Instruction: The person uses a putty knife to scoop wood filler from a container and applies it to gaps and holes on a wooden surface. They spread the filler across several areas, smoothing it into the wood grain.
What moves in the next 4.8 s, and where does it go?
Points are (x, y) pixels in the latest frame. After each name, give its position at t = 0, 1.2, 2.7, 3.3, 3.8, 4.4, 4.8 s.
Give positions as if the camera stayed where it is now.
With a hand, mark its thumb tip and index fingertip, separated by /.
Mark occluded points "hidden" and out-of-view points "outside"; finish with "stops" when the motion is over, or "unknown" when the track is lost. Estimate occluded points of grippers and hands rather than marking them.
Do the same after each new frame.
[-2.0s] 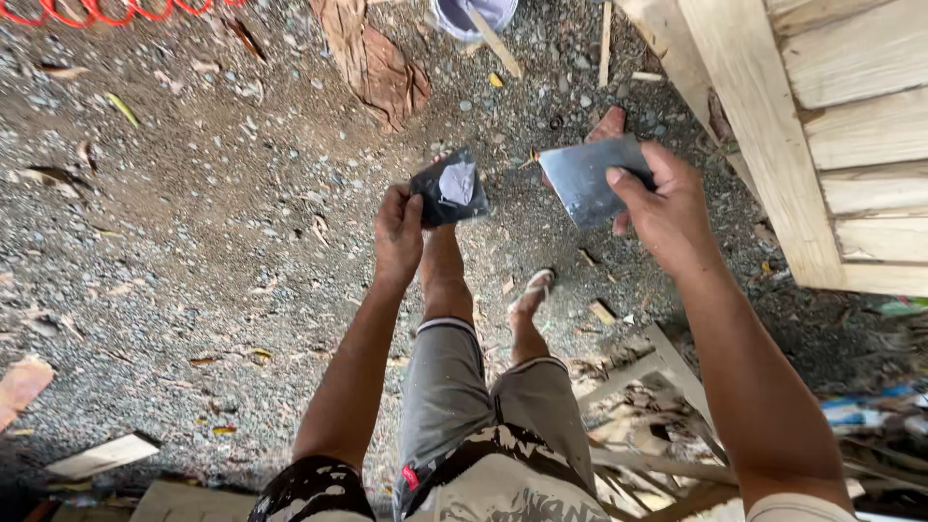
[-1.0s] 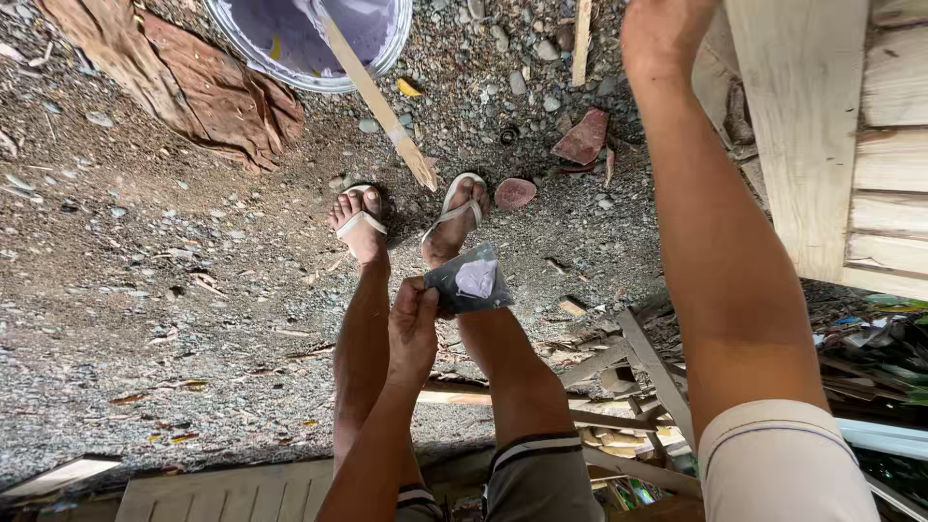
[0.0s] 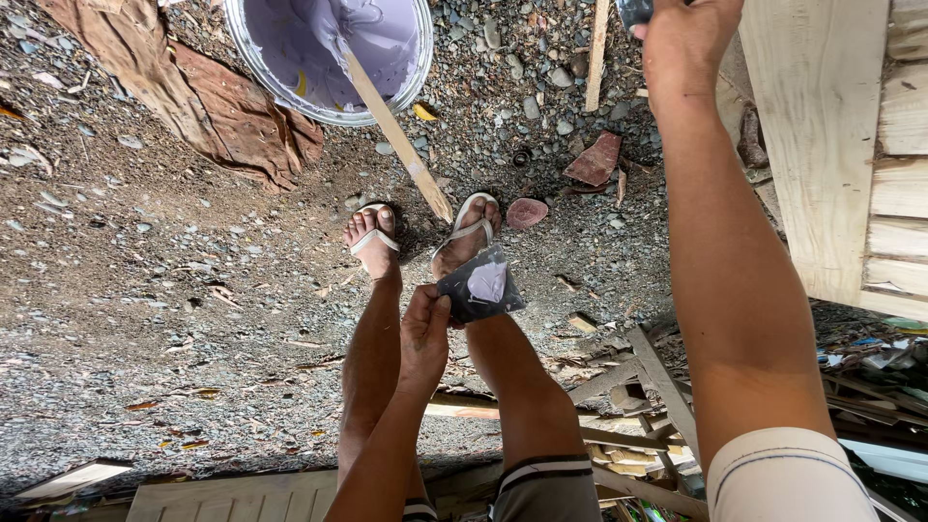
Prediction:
dark metal scraper with mound of filler: (480, 286) hidden outside outside outside outside outside
flat metal putty scraper: (635, 12) hidden outside outside outside outside outside

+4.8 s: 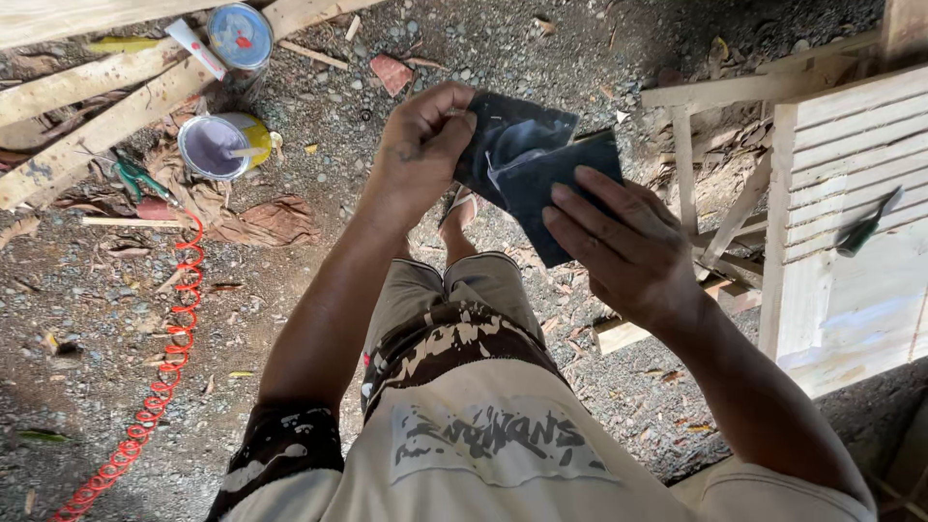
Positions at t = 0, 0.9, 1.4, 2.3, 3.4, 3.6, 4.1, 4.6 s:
dark metal scraper with mound of filler: (512, 146) (502, 140) (489, 117) (491, 133) (522, 113) (544, 107) (616, 86) (592, 162)
flat metal putty scraper: (560, 194) (574, 168) (550, 154) (562, 151) (630, 153) (612, 125) (762, 148) (748, 222)
left hand: (466, 129)/(480, 134) (458, 113)/(473, 109) (443, 113)/(457, 109) (450, 111)/(466, 110) (474, 93)/(482, 82) (500, 85)/(508, 74) (567, 59)/(579, 49) (573, 105)/(581, 112)
right hand: (594, 240)/(558, 224) (584, 188)/(559, 175) (563, 184)/(530, 169) (574, 137)/(564, 128) (662, 185)/(626, 155) (645, 162)/(633, 129) (755, 183)/(769, 149) (774, 252)/(814, 204)

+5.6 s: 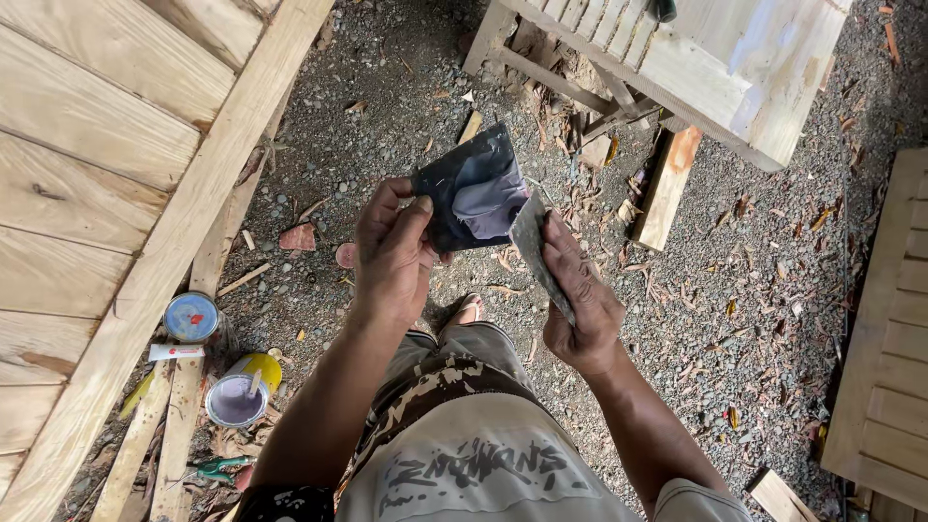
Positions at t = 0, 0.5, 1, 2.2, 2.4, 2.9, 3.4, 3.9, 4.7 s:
dark metal scraper with mound of filler: (470, 190) (619, 203) (699, 191) (749, 121) (761, 141) (833, 222) (879, 258) outside outside
flat metal putty scraper: (541, 254) (744, 271) (822, 202) (788, 155) (815, 169) (869, 252) (927, 275) outside outside
left hand: (423, 199)/(426, 191) (571, 200)/(575, 189) (687, 156)/(693, 157) (738, 92)/(741, 99) (754, 107)/(755, 113) (829, 189)/(831, 194) (890, 233)/(894, 240) outside (927, 163)/(927, 161)
right hand: (550, 275)/(545, 252) (759, 284)/(762, 261) (853, 206)/(846, 160) (788, 187)/(777, 156) (808, 193)/(802, 162) (900, 284)/(887, 255) outside outside outside

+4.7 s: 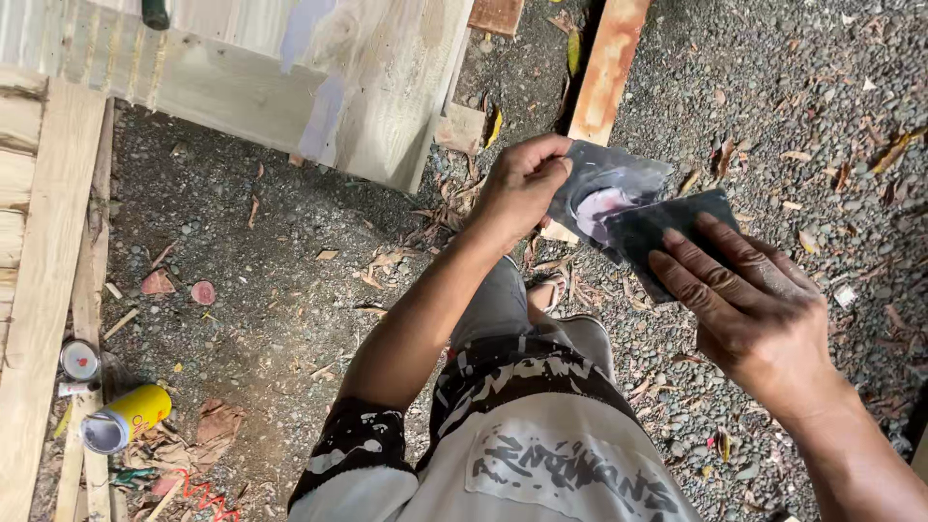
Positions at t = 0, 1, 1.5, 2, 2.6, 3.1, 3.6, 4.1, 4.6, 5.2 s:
dark metal scraper with mound of filler: (606, 196) outside outside outside outside outside outside outside outside outside
flat metal putty scraper: (673, 244) outside outside outside outside outside outside outside outside outside
left hand: (571, 157)/(581, 152) outside outside outside outside outside outside outside outside outside
right hand: (715, 278)/(656, 249) outside outside outside outside outside outside outside outside outside

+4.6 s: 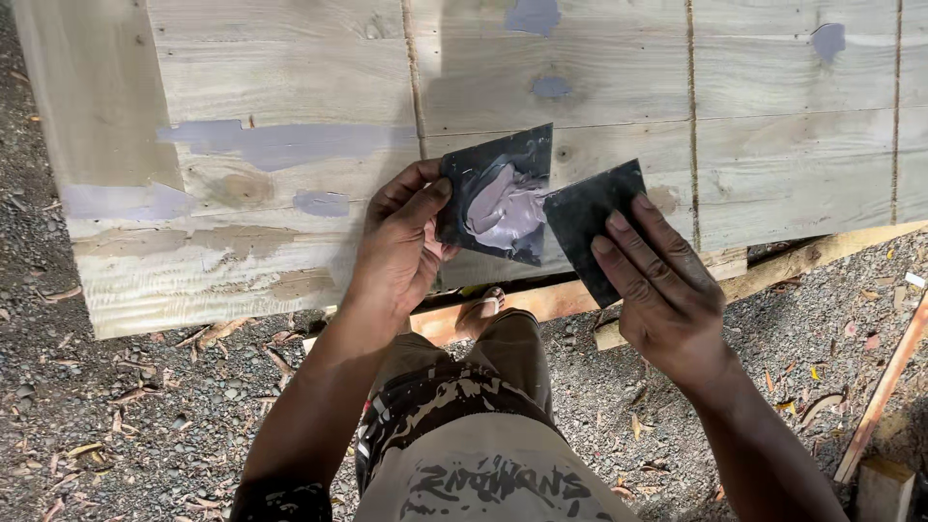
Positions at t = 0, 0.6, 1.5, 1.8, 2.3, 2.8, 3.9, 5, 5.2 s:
dark metal scraper with mound of filler: (497, 193) (242, 99) (186, 29) (177, 20) (148, 17) (135, 18) (136, 15) (62, 29) (30, 26)
flat metal putty scraper: (600, 229) (368, 72) outside outside outside outside outside outside outside
left hand: (443, 183)/(451, 171) (179, 56)/(211, 60) (132, 16)/(160, 18) (120, 9)/(147, 9) (88, 8)/(113, 4) (76, 11)/(101, 8) (78, 6)/(102, 4) outside/(24, 23) outside
right hand: (632, 262)/(599, 243) (416, 69)/(363, 19) outside outside (326, 11)/outside outside (294, 5)/outside outside outside

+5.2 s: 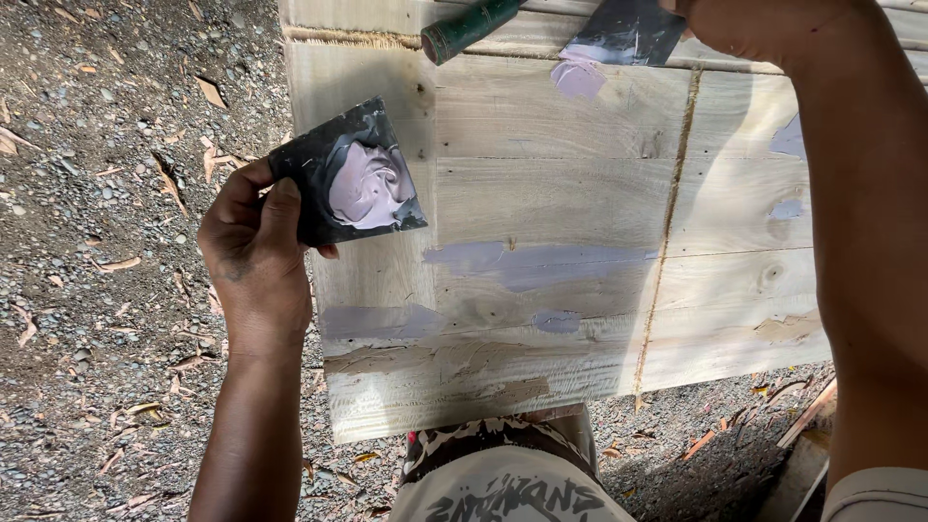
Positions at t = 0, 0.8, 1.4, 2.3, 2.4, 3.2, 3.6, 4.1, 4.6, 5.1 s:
dark metal scraper with mound of filler: (348, 174) (292, 209) (276, 236) (305, 237) (329, 230) (343, 218) (364, 222) (386, 208) (419, 203) (407, 207)
flat metal putty scraper: (628, 32) (528, 119) (450, 139) (612, 188) (610, 184) (521, 202) (500, 199) (559, 191) (670, 100) (599, 94)
left hand: (283, 183)/(302, 173) (221, 226)/(238, 213) (211, 252)/(227, 240) (241, 249)/(259, 235) (265, 242)/(284, 226) (286, 234)/(296, 217) (305, 232)/(314, 213) (332, 220)/(340, 204) (371, 218)/(377, 202) (356, 219)/(365, 203)
right hand: outside/(676, 7) (572, 127)/(559, 106) (474, 181)/(439, 147) (632, 201)/(629, 196) (634, 200)/(626, 179) (523, 217)/(497, 196) (504, 206)/(486, 182) (561, 206)/(537, 186) (691, 122)/(690, 100) (629, 125)/(611, 87)

